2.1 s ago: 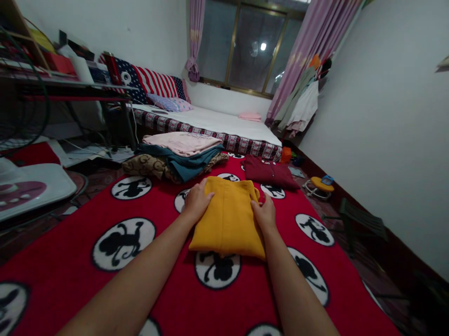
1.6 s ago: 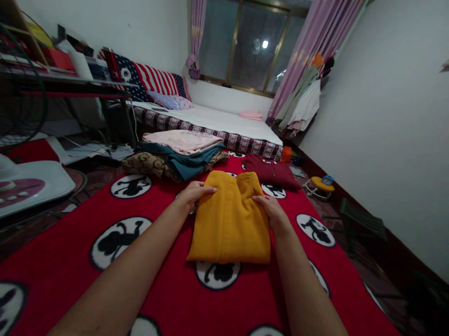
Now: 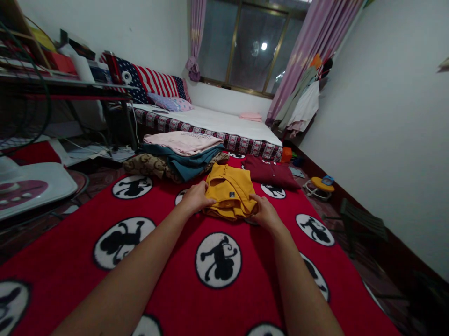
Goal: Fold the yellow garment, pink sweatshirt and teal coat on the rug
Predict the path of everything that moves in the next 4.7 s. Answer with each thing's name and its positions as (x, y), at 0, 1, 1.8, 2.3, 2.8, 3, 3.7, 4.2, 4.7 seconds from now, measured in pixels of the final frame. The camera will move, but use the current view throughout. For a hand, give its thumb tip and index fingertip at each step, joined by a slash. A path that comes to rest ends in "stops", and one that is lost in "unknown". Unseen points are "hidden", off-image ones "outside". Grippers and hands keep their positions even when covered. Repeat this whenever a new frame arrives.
yellow garment: (230, 192) (227, 200) (233, 203) (232, 206) (235, 205) (233, 206) (228, 204) (236, 208) (244, 209)
left hand: (215, 202)/(209, 189) (242, 242)/(240, 225) (267, 247)/(268, 235) (202, 191)/(209, 184) (224, 208)/(221, 203) (215, 202)/(210, 204) (201, 206)/(196, 207) (219, 210)/(217, 188) (255, 240)/(254, 237)
right hand: (245, 215)/(248, 196) (244, 215)/(245, 211) (275, 208)/(275, 213) (268, 209)/(266, 213) (260, 211)/(259, 213) (258, 212)/(258, 214) (247, 213)/(248, 216) (251, 211)/(256, 200) (257, 242)/(245, 223)

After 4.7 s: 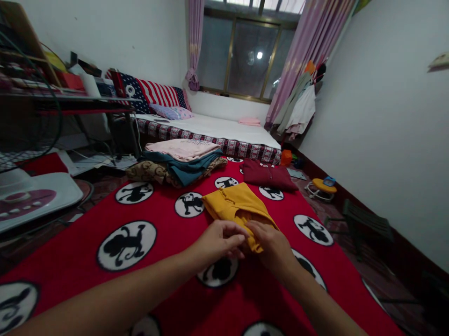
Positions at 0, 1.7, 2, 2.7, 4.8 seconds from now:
yellow garment: (239, 210) (340, 163) (266, 168) (265, 170) (272, 174)
left hand: (250, 239)/(250, 237) (244, 228)/(253, 219) (244, 229)/(254, 229) (244, 228)/(254, 230) (198, 154)/(187, 153)
right hand: (253, 242)/(242, 224) (351, 138)/(345, 138) (261, 159)/(263, 157) (274, 171)/(281, 167) (271, 212)/(268, 211)

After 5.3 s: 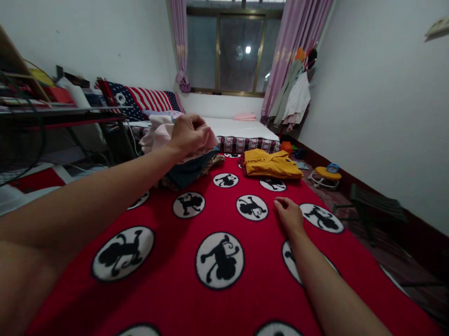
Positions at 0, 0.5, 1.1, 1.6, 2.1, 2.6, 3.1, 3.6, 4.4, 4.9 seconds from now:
pink sweatshirt: (172, 138) (184, 270) (193, 257) (219, 223) (271, 192) (228, 194) (231, 175) (242, 221) stops
left hand: (205, 130)/(206, 131) (217, 228)/(226, 215) (202, 206)/(198, 207) (188, 188)/(198, 181) (235, 231)/(230, 198) (209, 205)/(211, 199) (176, 177)/(183, 176) unknown
right hand: (275, 201)/(273, 200) (284, 196)/(276, 197) (203, 239)/(214, 191) (254, 192)/(259, 190) (283, 195)/(288, 193) (236, 215)/(237, 193) (309, 183)/(310, 182) (342, 173)/(383, 148) (270, 204)/(269, 201) (270, 204)/(268, 200)

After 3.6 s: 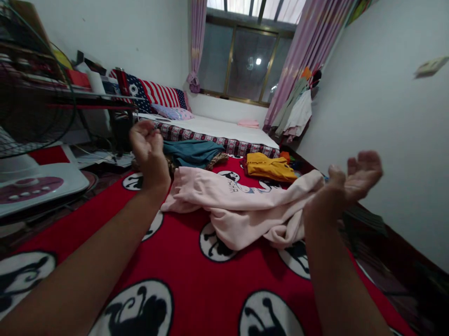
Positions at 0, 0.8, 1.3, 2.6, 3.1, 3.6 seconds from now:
pink sweatshirt: (244, 207) (244, 208) (244, 208) (245, 209) (258, 230) (242, 249)
right hand: (330, 172)/(362, 154) (268, 199)/(267, 198) (267, 199)/(266, 196) (269, 203)/(267, 198) (280, 174)/(275, 169) (244, 194)/(246, 192)

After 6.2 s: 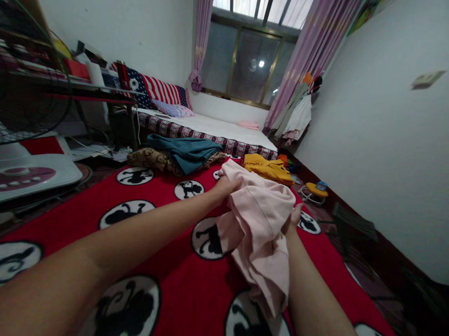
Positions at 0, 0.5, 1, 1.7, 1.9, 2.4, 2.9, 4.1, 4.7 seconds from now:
pink sweatshirt: (258, 222) (233, 220) (231, 221) (251, 232) (250, 233) (246, 215) (279, 217) (237, 232) (239, 233)
right hand: (304, 198)/(281, 197) (277, 196)/(279, 195) (273, 198)/(270, 196) (236, 212)/(250, 191) (246, 208)/(251, 201) unknown

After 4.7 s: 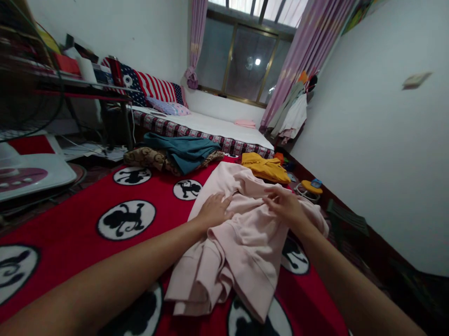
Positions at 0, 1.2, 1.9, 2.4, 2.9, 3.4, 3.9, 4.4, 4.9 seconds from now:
pink sweatshirt: (239, 231) (228, 213) (237, 212) (236, 211) (226, 233) (231, 235) (233, 229) (232, 233) (231, 235)
left hand: (232, 214)/(232, 198) (210, 185)/(200, 180) (210, 208)/(231, 195) (191, 200)/(192, 206) (160, 227)/(165, 231) (230, 207)/(233, 198) (231, 202)/(232, 189) (223, 200)/(224, 188) (224, 199)/(224, 188)
right hand: (265, 200)/(262, 193) (221, 266)/(226, 217) (302, 250)/(296, 242) (315, 257)/(306, 248) (319, 279)/(313, 284) (291, 195)/(284, 189) (282, 180)/(283, 178) (267, 194)/(269, 184) (266, 198)/(270, 204)

